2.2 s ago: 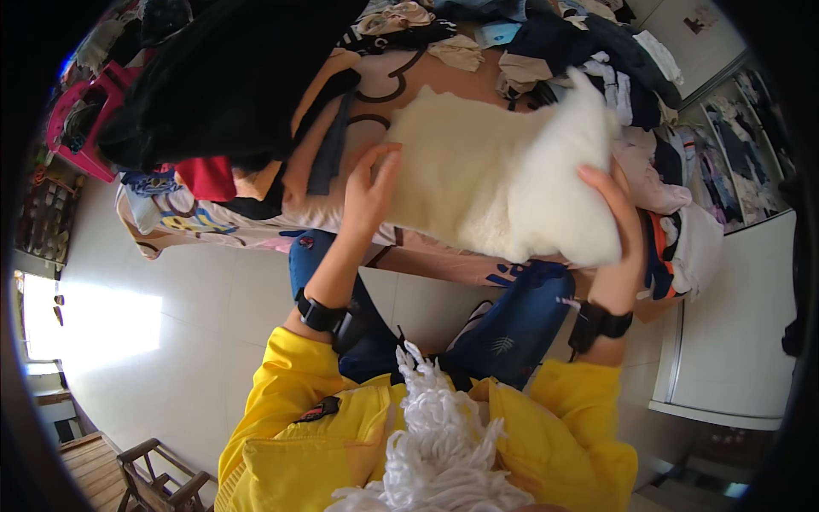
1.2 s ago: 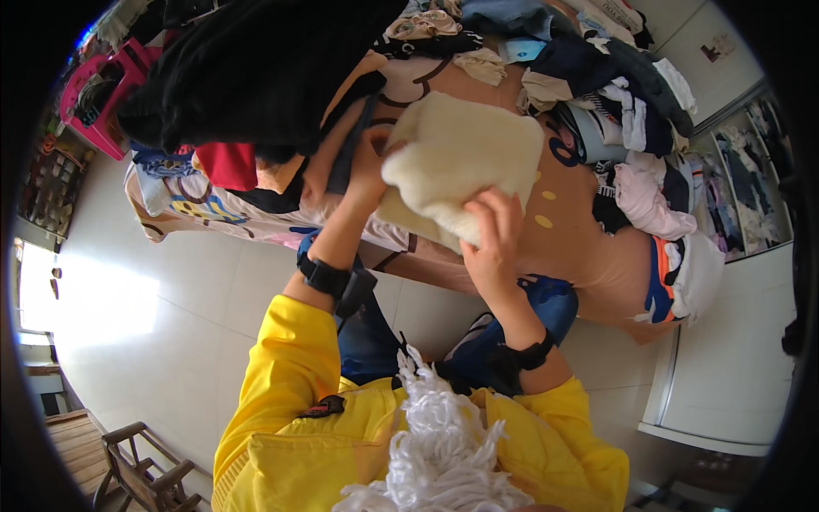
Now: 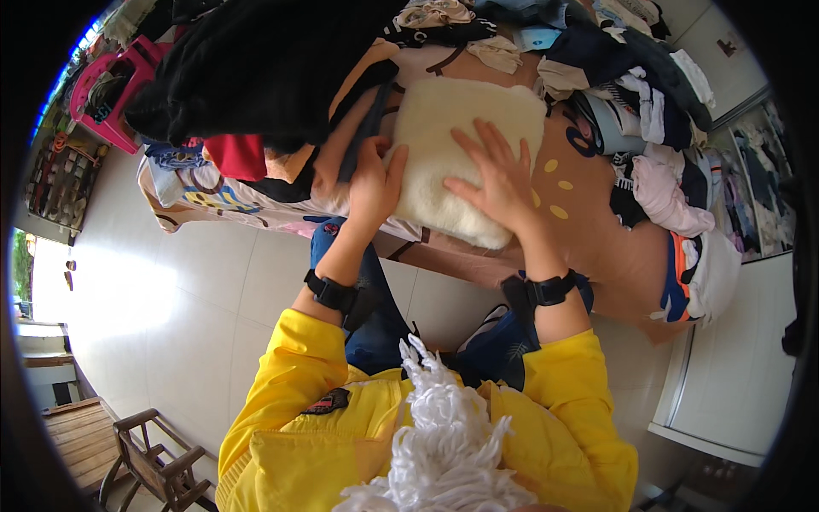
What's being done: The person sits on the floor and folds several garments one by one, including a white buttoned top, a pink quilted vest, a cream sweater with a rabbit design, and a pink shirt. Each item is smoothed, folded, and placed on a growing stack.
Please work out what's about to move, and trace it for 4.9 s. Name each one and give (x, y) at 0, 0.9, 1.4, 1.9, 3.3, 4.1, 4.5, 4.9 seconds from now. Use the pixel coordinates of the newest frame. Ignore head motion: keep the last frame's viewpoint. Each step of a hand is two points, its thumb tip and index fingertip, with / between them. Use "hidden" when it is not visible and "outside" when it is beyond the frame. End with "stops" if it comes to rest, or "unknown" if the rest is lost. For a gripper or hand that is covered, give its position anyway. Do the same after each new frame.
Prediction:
cream fuzzy sweater: (466, 156) (488, 174) (479, 189) (477, 166) (518, 296) (476, 165) (477, 165) (482, 168)
left hand: (402, 149)/(390, 142) (463, 198)/(449, 131) (450, 177)/(435, 147) (451, 151)/(456, 155) (485, 207)/(469, 155) (425, 194)/(407, 161) (433, 205)/(403, 163) (437, 207)/(407, 155)
right hand: (450, 180)/(462, 131) (480, 126)/(460, 114) (442, 146)/(438, 138) (505, 179)/(537, 150) (558, 307)/(552, 280) (511, 197)/(518, 184) (518, 157)/(536, 159) (540, 138)/(522, 150)

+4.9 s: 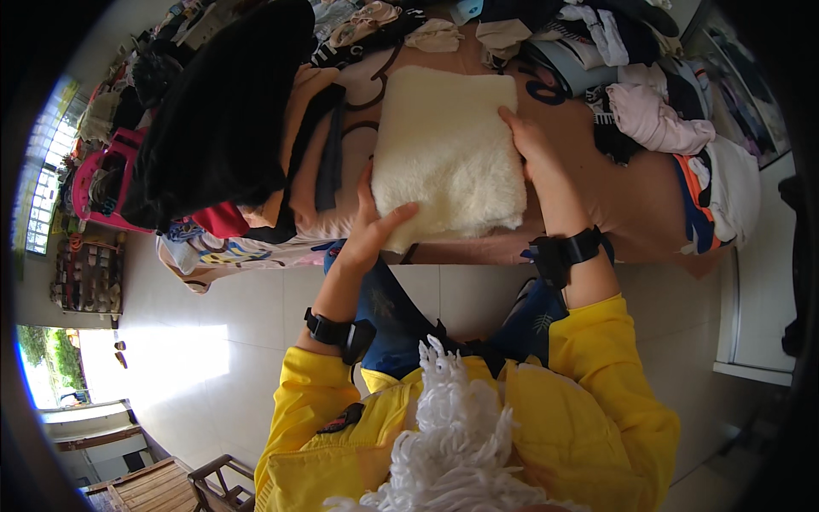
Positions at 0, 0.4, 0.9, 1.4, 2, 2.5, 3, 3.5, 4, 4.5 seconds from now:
cream fuzzy sweater: (449, 154) (447, 153) (442, 153) (440, 153) (444, 152) (458, 183) (479, 165) (487, 161) stops
left hand: (412, 206)/(376, 166) (390, 218)/(357, 184) (495, 205)/(518, 220) (487, 259)/(489, 257) (405, 233)/(382, 188) (421, 303)/(445, 237) (421, 181)/(427, 187) (445, 194)/(434, 172) (453, 198)/(415, 174) (312, 292)/(317, 295)
right hand: (498, 103)/(489, 122) (527, 113)/(514, 121) (498, 99)/(504, 105) (494, 123)/(501, 98) (499, 168)/(509, 152) (495, 229)/(494, 182) (471, 215)/(463, 204) (565, 181)/(572, 185) (569, 158)/(610, 141) (500, 215)/(461, 192)

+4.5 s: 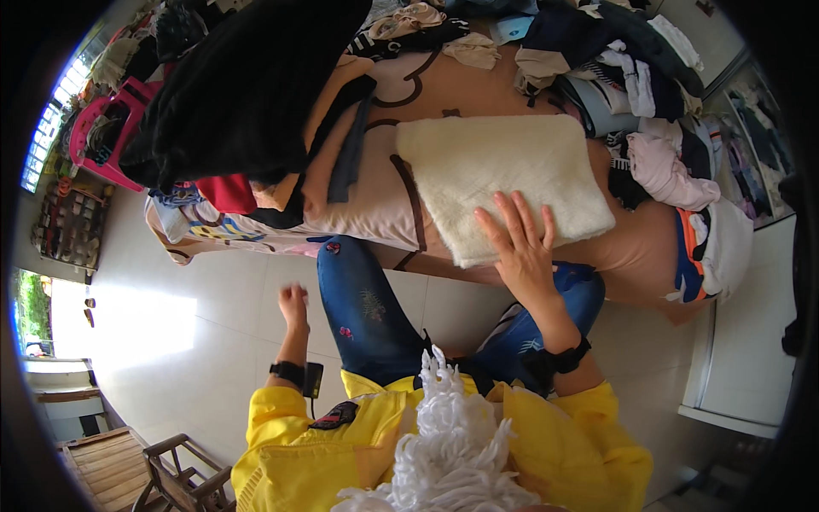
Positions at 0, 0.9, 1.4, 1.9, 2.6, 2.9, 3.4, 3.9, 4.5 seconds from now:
cream fuzzy sweater: (503, 182) (546, 177) (536, 180) (521, 178) (450, 195) (431, 233) (405, 287) (425, 274) (506, 257)
left hand: (297, 283)/(302, 287) (370, 340)/(373, 347) (387, 335)/(393, 341) (376, 335)/(384, 342) (401, 244)/(388, 189) (379, 189)/(390, 189) (373, 238)/(409, 234) (287, 242)/(323, 204) (387, 296)/(452, 266)
right hand: (509, 239)/(479, 210) (589, 140)/(596, 138) (584, 185)/(575, 184) (577, 177)/(564, 169) (471, 272)/(491, 223) (465, 301)/(471, 250) (452, 297)/(450, 246) (528, 218)/(526, 193) (500, 183)/(517, 177)

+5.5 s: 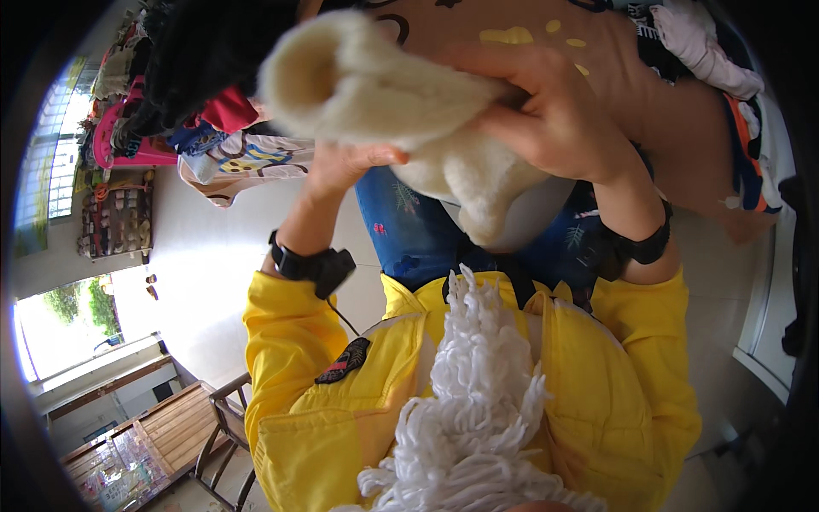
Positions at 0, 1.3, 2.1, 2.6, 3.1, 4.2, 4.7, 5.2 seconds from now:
cream fuzzy sweater: (416, 115) (318, 193) (411, 80) (419, 39) (477, 99) (449, 66) (460, 77) (443, 34)
left hand: (426, 147)/(321, 37) (154, 215)/(164, 183) (157, 116)/(165, 83) (183, 24)/(162, 16) (267, 185)/(267, 128) (479, 158)/(474, 141) (434, 188)/(444, 178) (394, 65)/(385, 39)
right hand: (463, 116)/(426, 78) (516, 192)/(525, 191) unknown

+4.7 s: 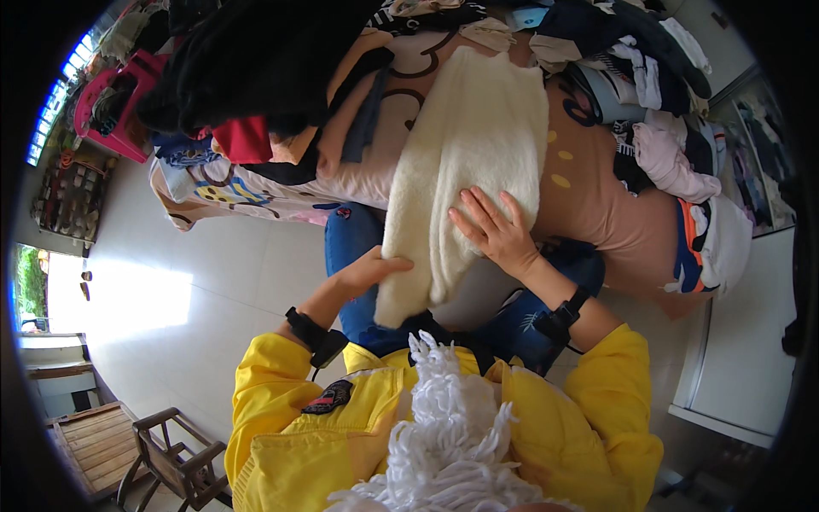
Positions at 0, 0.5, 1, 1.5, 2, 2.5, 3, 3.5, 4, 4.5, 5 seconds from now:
cream fuzzy sweater: (466, 173) (479, 139) (476, 150) (479, 131) (440, 21) (440, 42) (446, 36) stops
pink shirt with black trim: (671, 160) (671, 160) (671, 160) (671, 160) (671, 160) (671, 160) (671, 160) (671, 160) (664, 160) (631, 81) (493, 104)
left hand: (408, 266)/(416, 256) (424, 152)/(415, 120) (426, 165)/(409, 160) (387, 117)/(409, 112) (380, 116)/(397, 105) (383, 115)/(399, 103) (381, 118)/(400, 104) (420, 136)/(419, 141) (489, 160)/(478, 151) (490, 154)/(477, 122) (433, 133)/(423, 115)
right hand: (472, 224)/(458, 208) (511, 164)/(503, 162) (527, 141)/(516, 145) (537, 114)/(520, 111) (467, 33)/(493, 42) (482, 30)/(472, 29) (441, 59)/(447, 54) (571, 236)/(555, 214) (658, 179)/(658, 154) (638, 110)/(664, 92) (507, 102)/(498, 75)

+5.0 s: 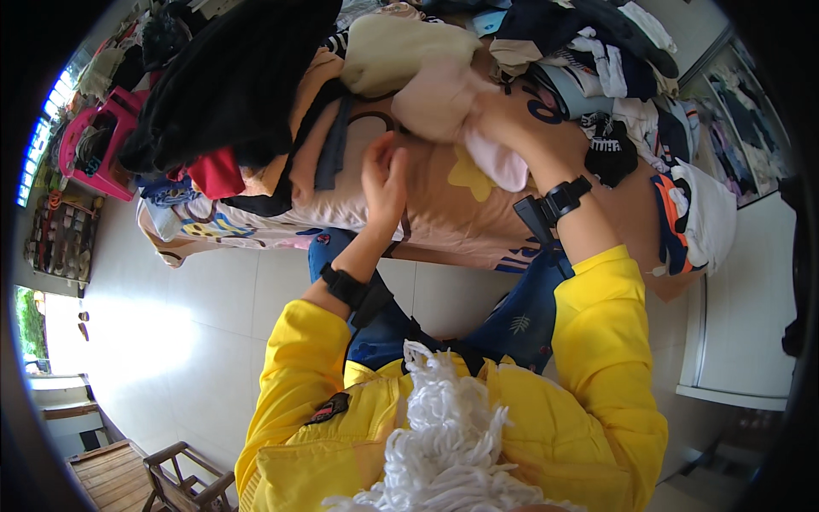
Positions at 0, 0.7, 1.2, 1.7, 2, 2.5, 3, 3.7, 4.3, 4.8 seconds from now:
pink shirt with black trim: (458, 115) (464, 260) (549, 280) (571, 258) (475, 152) (460, 163) (450, 178) (467, 181) (452, 171) (511, 200)
left hand: (402, 152)/(390, 136) (377, 149)/(374, 130) (406, 172)/(400, 144) (475, 295)/(481, 208) (440, 185)/(436, 169) (414, 197)/(412, 183) (487, 216)/(506, 188) (474, 191)/(468, 152) (369, 135)/(367, 118) (382, 140)/(360, 122)
right hand: (472, 111)/(461, 86) (476, 237)/(441, 253) (583, 255)/(560, 235) (582, 257)/(575, 229) (537, 173)/(541, 161) (527, 189)/(540, 176) (559, 180)/(538, 180) (579, 146)/(544, 152) (555, 206)/(550, 196) (623, 235)/(620, 227)

